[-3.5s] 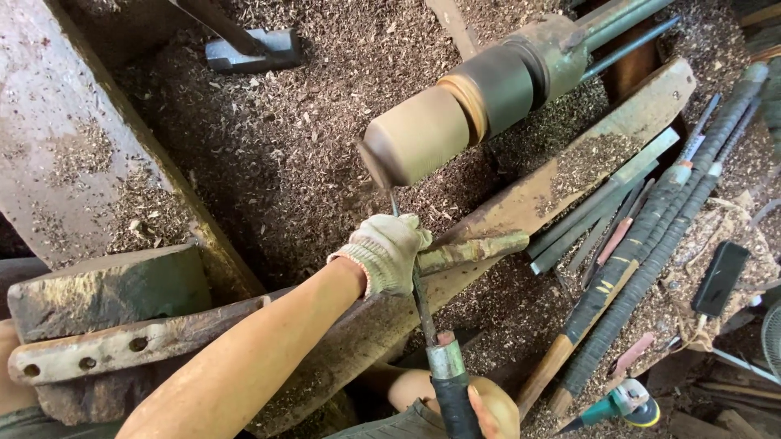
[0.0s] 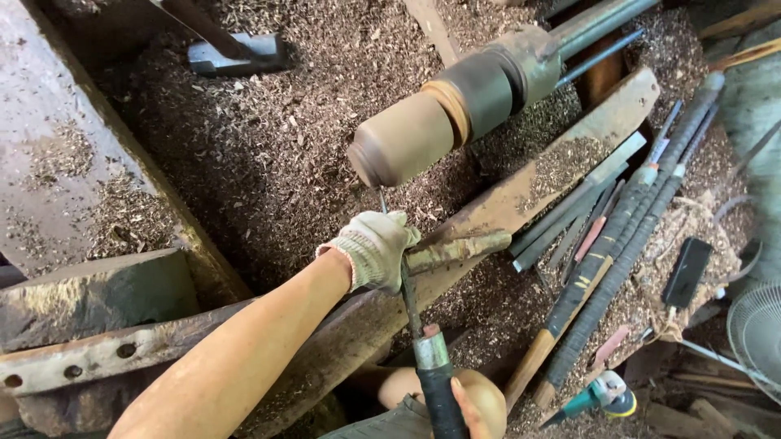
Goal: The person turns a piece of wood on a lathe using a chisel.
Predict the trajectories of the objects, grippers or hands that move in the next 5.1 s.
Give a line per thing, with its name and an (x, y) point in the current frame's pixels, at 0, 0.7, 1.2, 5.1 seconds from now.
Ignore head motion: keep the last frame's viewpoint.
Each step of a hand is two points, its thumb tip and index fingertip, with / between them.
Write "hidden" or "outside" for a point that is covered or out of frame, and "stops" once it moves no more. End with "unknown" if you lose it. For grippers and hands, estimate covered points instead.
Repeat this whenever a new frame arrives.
long turning chisel with black-wrapped handle: (415, 323) (426, 317) (427, 335) hidden
left hand: (382, 269)/(377, 261) (392, 275)/(388, 255) (413, 238)/(398, 234) (259, 331)/(274, 303)

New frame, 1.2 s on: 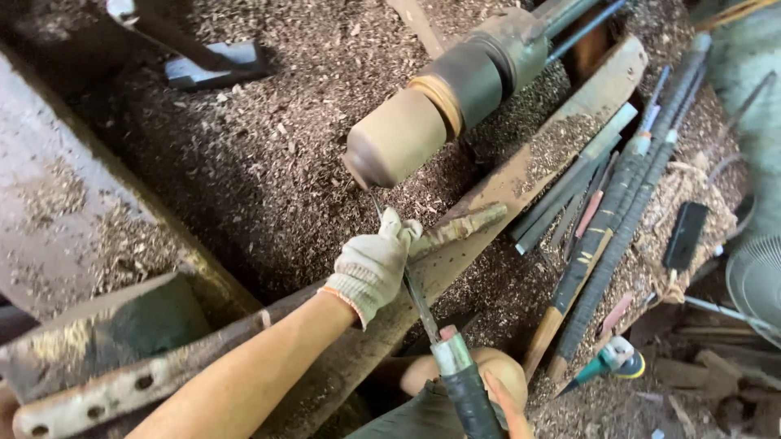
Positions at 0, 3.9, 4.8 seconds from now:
wooden tool rest bar with three holes: (262, 321) (259, 324) (271, 334)
left hand: (406, 233)/(391, 229) (263, 338)/(274, 310) (396, 256)/(389, 249)

